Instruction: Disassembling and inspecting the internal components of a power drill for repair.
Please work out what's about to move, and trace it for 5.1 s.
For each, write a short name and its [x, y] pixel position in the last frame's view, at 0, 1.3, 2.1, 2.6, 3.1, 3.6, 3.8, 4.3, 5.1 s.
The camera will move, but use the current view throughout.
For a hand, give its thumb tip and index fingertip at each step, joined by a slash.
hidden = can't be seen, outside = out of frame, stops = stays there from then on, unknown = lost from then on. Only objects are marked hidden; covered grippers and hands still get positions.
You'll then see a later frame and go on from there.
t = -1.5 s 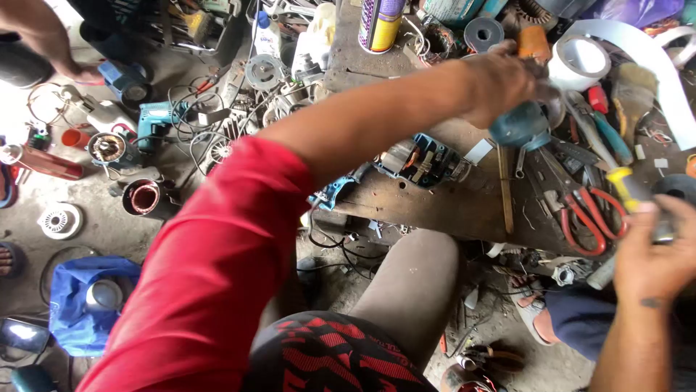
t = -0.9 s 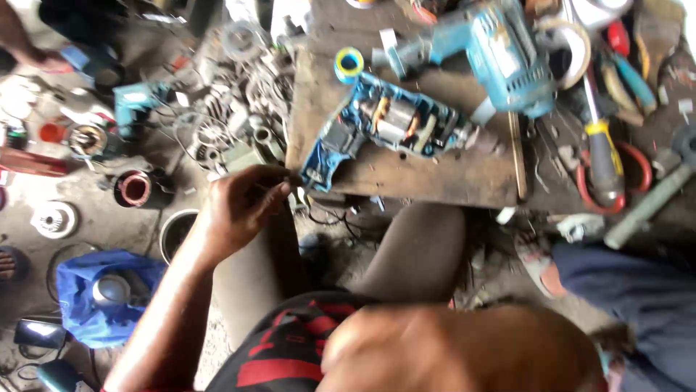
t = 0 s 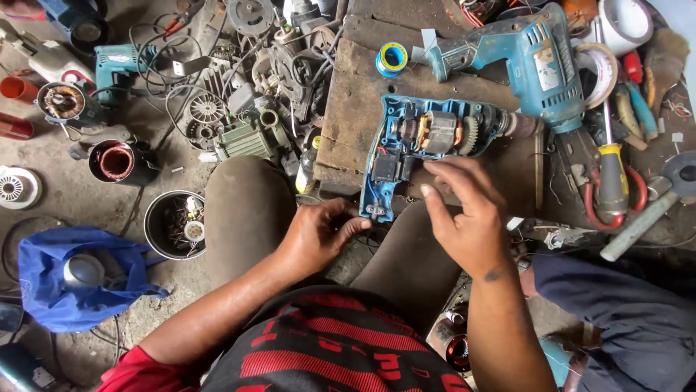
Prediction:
left hand: [369, 223]/[361, 219] [368, 216]/[370, 218] [368, 216]/[368, 217] [362, 211]/[359, 201] [382, 170]/[382, 152] [409, 168]/[413, 136] [413, 170]/[418, 142] [410, 144]/[411, 140] [411, 101]/[414, 98]
right hand: [430, 184]/[426, 165] [392, 181]/[387, 148] [392, 185]/[391, 150] [472, 174]/[465, 156] [426, 190]/[430, 174] [420, 184]/[429, 165] [421, 179]/[426, 164] stops

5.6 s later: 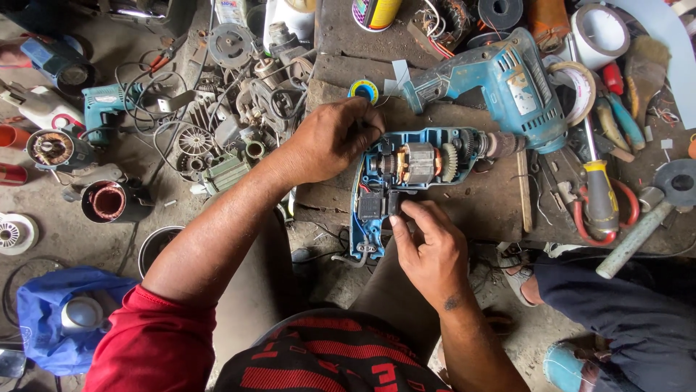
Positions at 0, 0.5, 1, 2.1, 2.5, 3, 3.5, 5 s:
yellow and grey screwdriver: [595, 167] [595, 167] [595, 167] outside [585, 157] [549, 133] [544, 133] [625, 164]
left hand: [378, 135]/[381, 127] [382, 136]/[384, 131] [377, 134]/[380, 133] [385, 198]/[381, 142] [393, 198]/[387, 143] [395, 189]/[389, 138] [398, 173]/[394, 140] [392, 142]/[385, 146]
right hand: [395, 215]/[396, 204] [394, 216]/[397, 206] [394, 219]/[395, 207] [686, 207]/outside [596, 173]/[582, 151] [524, 145]/[530, 128] [537, 137]/[553, 127] [592, 163]/[605, 146]

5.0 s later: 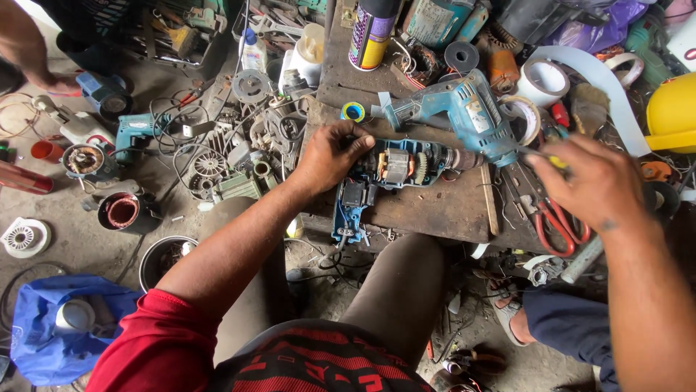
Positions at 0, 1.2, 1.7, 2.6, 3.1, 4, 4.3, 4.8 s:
opened blue drill with exposed motor: [389, 167] [353, 166] [353, 166] [356, 167] [358, 165] [354, 187] [370, 197] [363, 173]
yellow and grey screwdriver: [555, 161] [485, 220] stops
small carbon brush holder: hidden [362, 137] [362, 137] [356, 140] [358, 144] [381, 144] [387, 149] [386, 143]
left hand: [373, 141]/[367, 146] [351, 134]/[351, 131] [351, 138]/[351, 138] [356, 145]/[357, 133] [354, 148]/[357, 137] [350, 153]/[359, 140] [373, 149]/[381, 144] [356, 144]/[362, 137]
right hand: [531, 163]/[541, 150] [364, 142]/[359, 127] [360, 140]/[358, 126] [364, 143]/[362, 140] [375, 148]/[375, 152] [395, 148]/[397, 135] [365, 139]/[365, 131] [392, 152]/[394, 135]

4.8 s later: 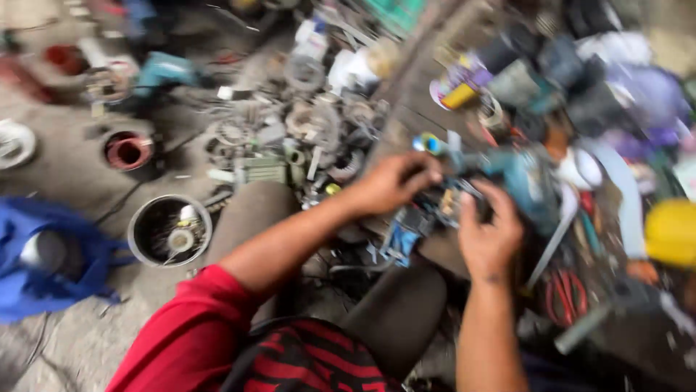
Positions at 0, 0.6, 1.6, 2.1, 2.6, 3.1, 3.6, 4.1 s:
small carbon brush holder: [465, 187] [469, 181] [449, 171] [452, 175] [444, 175] [442, 171] [441, 172] [436, 171]
left hand: [437, 179]/[441, 173] [439, 162]/[439, 174] [440, 170]/[439, 166] [437, 171]/[436, 168] [432, 174]/[429, 171] stops
right hand: [468, 197]/[477, 184] [468, 189]/[475, 177] [464, 172]/[451, 166] [458, 185]/[461, 170] [450, 182]/[451, 170] [450, 179]/[445, 168] [443, 179]/[446, 168] [440, 175]/[437, 168]

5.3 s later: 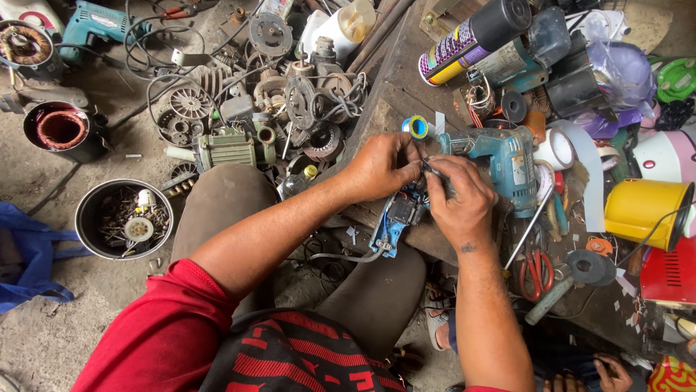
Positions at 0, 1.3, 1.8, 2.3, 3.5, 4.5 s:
opened blue drill with exposed motor: [414, 195] [420, 192] [424, 193] [426, 196] [422, 193] [431, 195]
left hand: [424, 166]/[416, 165] [421, 168]/[412, 163] [423, 170]/[416, 163] [422, 164]/[418, 162] [426, 161]/[423, 159] [416, 181]/[436, 146]

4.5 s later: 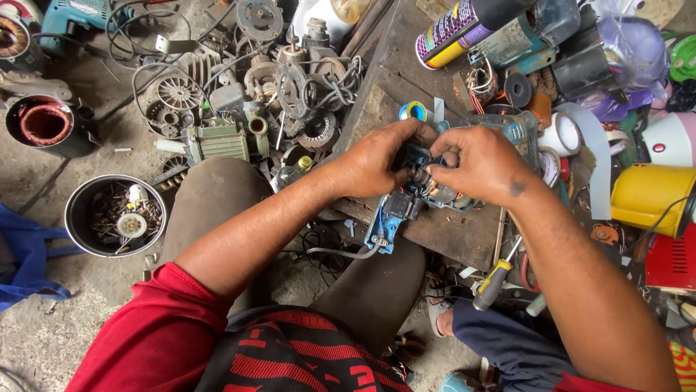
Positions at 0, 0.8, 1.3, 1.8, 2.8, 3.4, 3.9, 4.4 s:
opened blue drill with exposed motor: [428, 187] [427, 182] [427, 182] [425, 182] [437, 186] [441, 182] stops

